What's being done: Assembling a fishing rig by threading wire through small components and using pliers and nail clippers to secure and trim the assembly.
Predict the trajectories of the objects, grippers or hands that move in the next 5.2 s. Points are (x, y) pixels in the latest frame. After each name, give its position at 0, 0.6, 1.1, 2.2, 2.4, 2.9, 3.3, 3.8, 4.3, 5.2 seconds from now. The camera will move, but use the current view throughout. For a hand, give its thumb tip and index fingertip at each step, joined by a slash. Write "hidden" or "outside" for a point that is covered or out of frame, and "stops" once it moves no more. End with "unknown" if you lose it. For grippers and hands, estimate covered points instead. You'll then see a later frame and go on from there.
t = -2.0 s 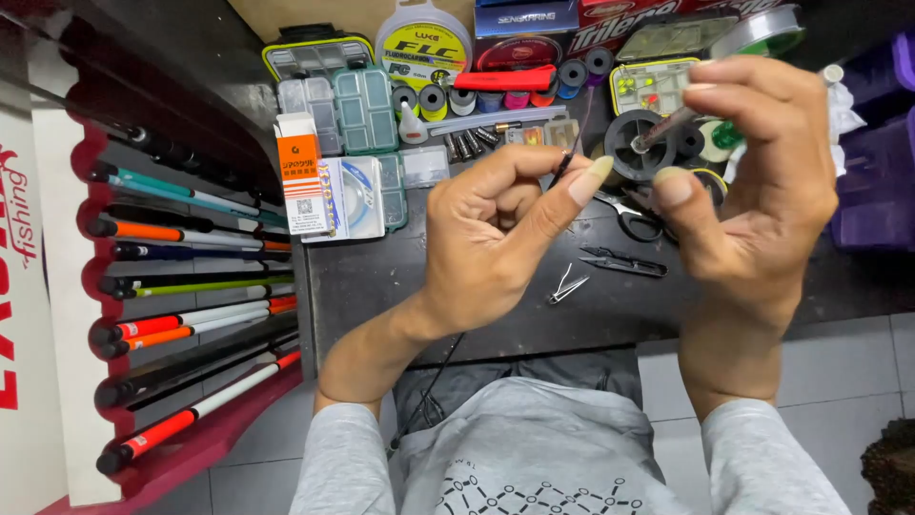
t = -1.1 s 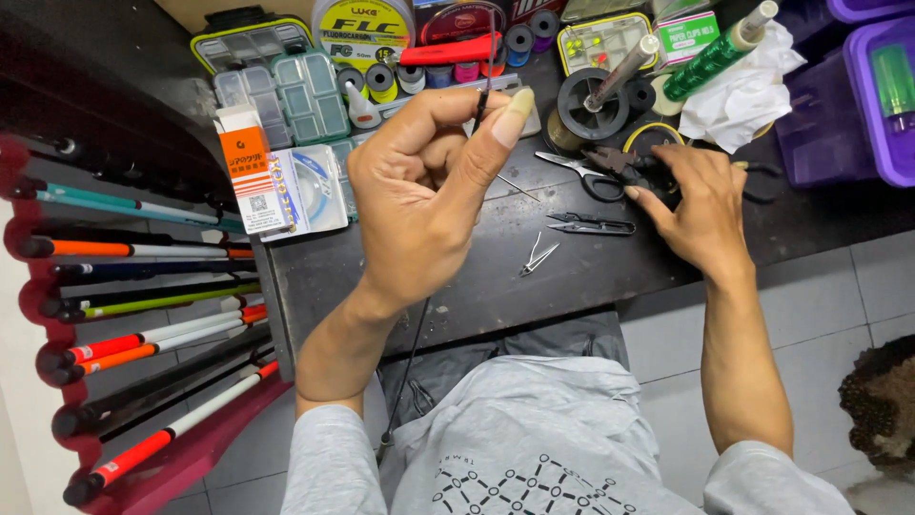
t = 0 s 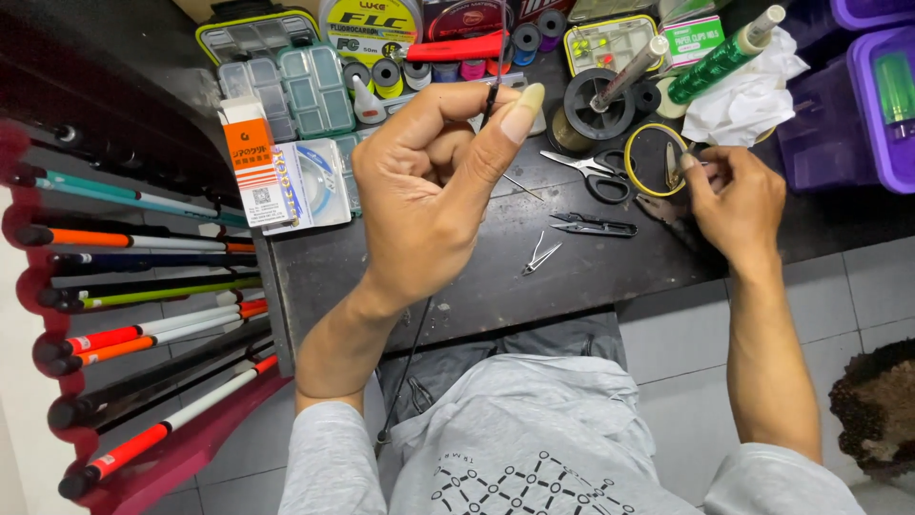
thin black rod tip with red cord: (492, 99) (489, 97) (483, 108) (466, 99) (467, 94) (469, 92) (469, 94) (468, 93) (470, 93) (458, 94)
large gold and silver nail clipper: (673, 163) (719, 145) (681, 74) (513, 69) (510, 66) (506, 63) (500, 66) (504, 74) (516, 83) (634, 67)
left hand: (520, 117)/(522, 107) (521, 118)/(518, 112) (514, 119)/(515, 113) (487, 107)/(483, 90) (490, 107)/(486, 86) (490, 103)/(485, 89) (490, 105)/(482, 87) (486, 104)/(487, 84) (489, 104)/(489, 86) (491, 115)/(493, 116)
right hand: (688, 161)/(704, 160) (746, 112)/(731, 146) (735, 70)/(701, 75) (541, 128)/(642, 32) (536, 128)/(638, 51) (531, 137)/(631, 51) (522, 142)/(621, 50) (529, 146)/(618, 57) (534, 140)/(608, 60) (669, 78)/(691, 58)

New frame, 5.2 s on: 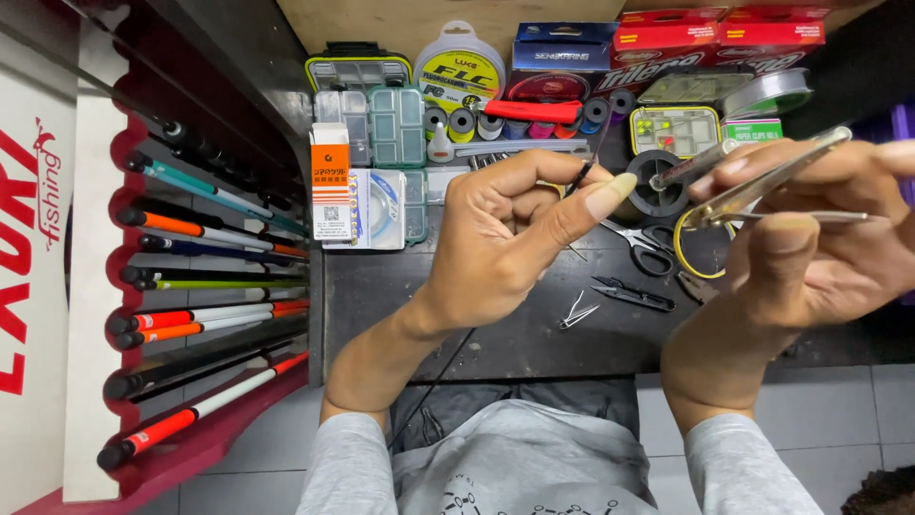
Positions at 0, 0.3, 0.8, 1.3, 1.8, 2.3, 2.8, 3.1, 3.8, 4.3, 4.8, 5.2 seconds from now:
thin black rod tip with red cord: (580, 176) (588, 180) (613, 195) (632, 284) (588, 310) (586, 317) (595, 312) (596, 311) (542, 323) stops
large gold and silver nail clipper: (758, 189) (656, 233) (662, 260) hidden hidden hidden hidden hidden (691, 293) stops
left hand: (610, 200)/(606, 199) (615, 207)/(611, 205) (642, 220)/(637, 214) (655, 312)/(651, 296) (608, 331)/(606, 320) (589, 340)/(577, 330) (584, 333)/(583, 318) (585, 334)/(586, 320) (538, 340)/(534, 330) stops
right hand: (792, 206)/(797, 182) (646, 240)/(658, 256) (653, 270)/(671, 275) (701, 322)/(635, 255) (642, 316)/(637, 313) (666, 317)/(655, 320) (670, 314)/(660, 315) (662, 314)/(655, 319) (753, 257)/(748, 251) (736, 221)/(740, 212) (719, 194)/(722, 163) (717, 198)/(719, 177)

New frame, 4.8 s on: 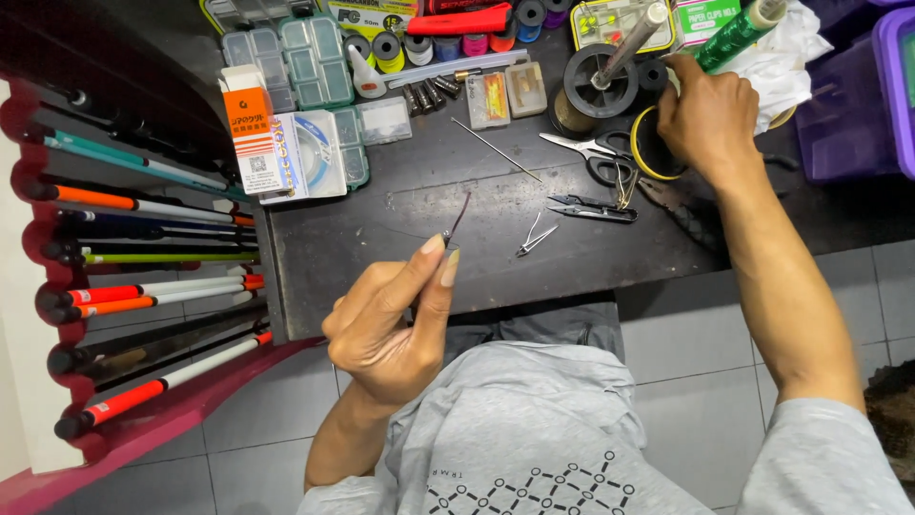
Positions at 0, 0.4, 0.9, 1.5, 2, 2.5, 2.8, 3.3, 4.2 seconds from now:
thin green thread: hidden hidden hidden hidden hidden (690, 96) (685, 118) (654, 175) (644, 148)
right hand: (673, 92)/(674, 57) (669, 96)/(669, 72) (670, 106)/(674, 81) (665, 78)/(674, 68) (664, 100)/(682, 74) (677, 97)/(675, 95) (673, 115)/(689, 91) (645, 205)/(648, 187) (640, 142)/(665, 166)

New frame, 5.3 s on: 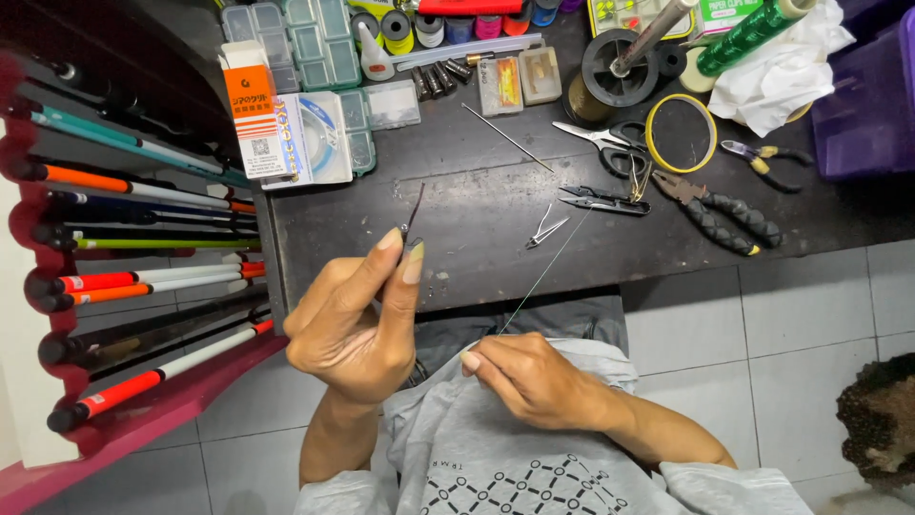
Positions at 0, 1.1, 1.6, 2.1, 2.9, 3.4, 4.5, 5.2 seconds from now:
thin black rod tip with red cord: (405, 230) (357, 250) (360, 244) (434, 230) (495, 231) (500, 230) (480, 173) (546, 59)
thin green thread: (540, 278) (541, 288) (554, 264) (574, 227) hidden hidden (535, 179) outside
left hand: (414, 258)/(389, 244) (374, 273)/(342, 264) (376, 270)/(346, 257) (436, 256)/(421, 243) (513, 274)/(480, 237) (502, 257)/(484, 232) (483, 219)/(463, 182) (520, 127)/(521, 74)
right hand: (469, 361)/(478, 373) (399, 500)/(430, 498) (532, 317)/(472, 330) (700, 215)/(544, 151) (636, 329)/(563, 147) (626, 329)/(559, 146) (540, 194)/(543, 188) outside

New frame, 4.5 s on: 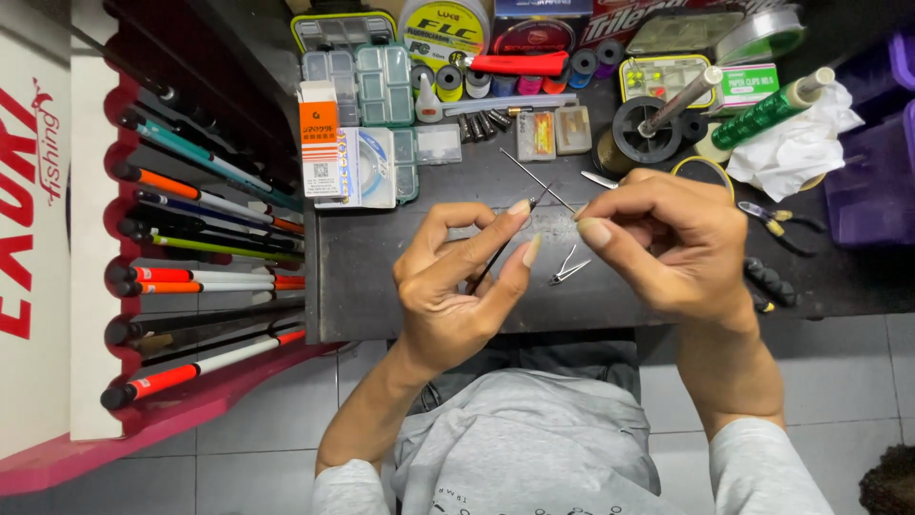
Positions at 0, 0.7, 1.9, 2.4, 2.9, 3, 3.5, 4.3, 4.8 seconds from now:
thin black rod tip with red cord: (530, 205) (597, 118) (609, 61) (608, 54) (612, 64) (615, 64) (623, 74) (624, 72) (615, 67)
thin green thread: (575, 215) (619, 68) (613, 97) (607, 92) (628, 70) (628, 65) (618, 66) (618, 56) (614, 45)
left hand: (528, 244)/(516, 210) (569, 169)/(578, 128) (608, 136)/(596, 66) (574, 111)/(590, 57) (570, 115)/(600, 70) (573, 115)/(604, 70) (586, 124)/(618, 81) (591, 124)/(615, 84) (583, 122)/(605, 75)
right hand: (578, 227)/(581, 223) (640, 52)/(644, 66) (607, 100)/(609, 98) (609, 98)/(608, 91) (646, 47)/(672, 55) (645, 42)/(671, 50) (627, 44)/(659, 35) (624, 31)/(646, 34) (628, 17)/(642, 34)

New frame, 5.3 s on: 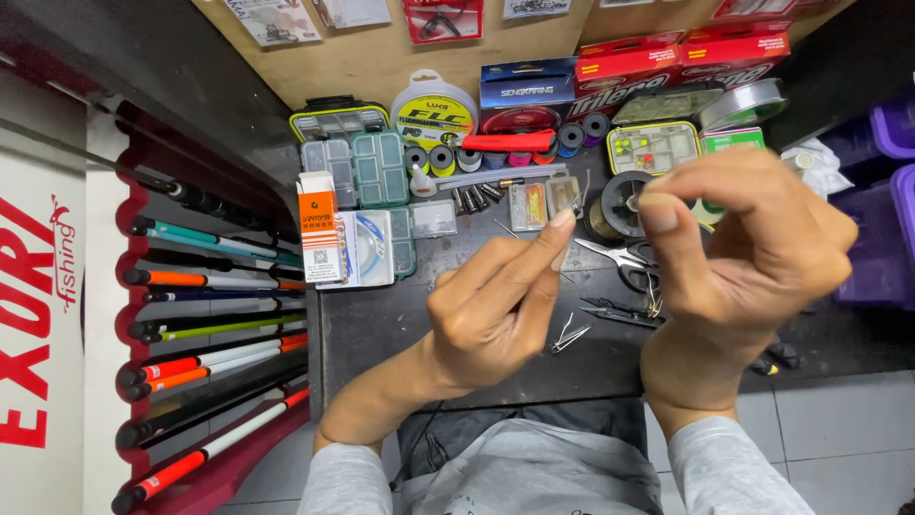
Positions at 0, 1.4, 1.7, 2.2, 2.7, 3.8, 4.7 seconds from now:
thin black rod tip with red cord: (576, 213) (543, 206) (544, 217) (550, 227) (552, 232) (564, 236) (568, 232)
thin green thread: (629, 203) (574, 238) (573, 229) (573, 225) (579, 221) stops
left hand: (544, 253)/(562, 225) (524, 245)/(525, 214) (525, 258)/(530, 223) (525, 263)/(540, 214) (547, 269)/(543, 248) (559, 263)/(556, 240) (555, 262)/(551, 227)
right hand: (657, 179)/(658, 195) (596, 234)/(591, 236) (597, 218)/(591, 226) (592, 220)/(586, 209) (589, 220)/(586, 179) stops

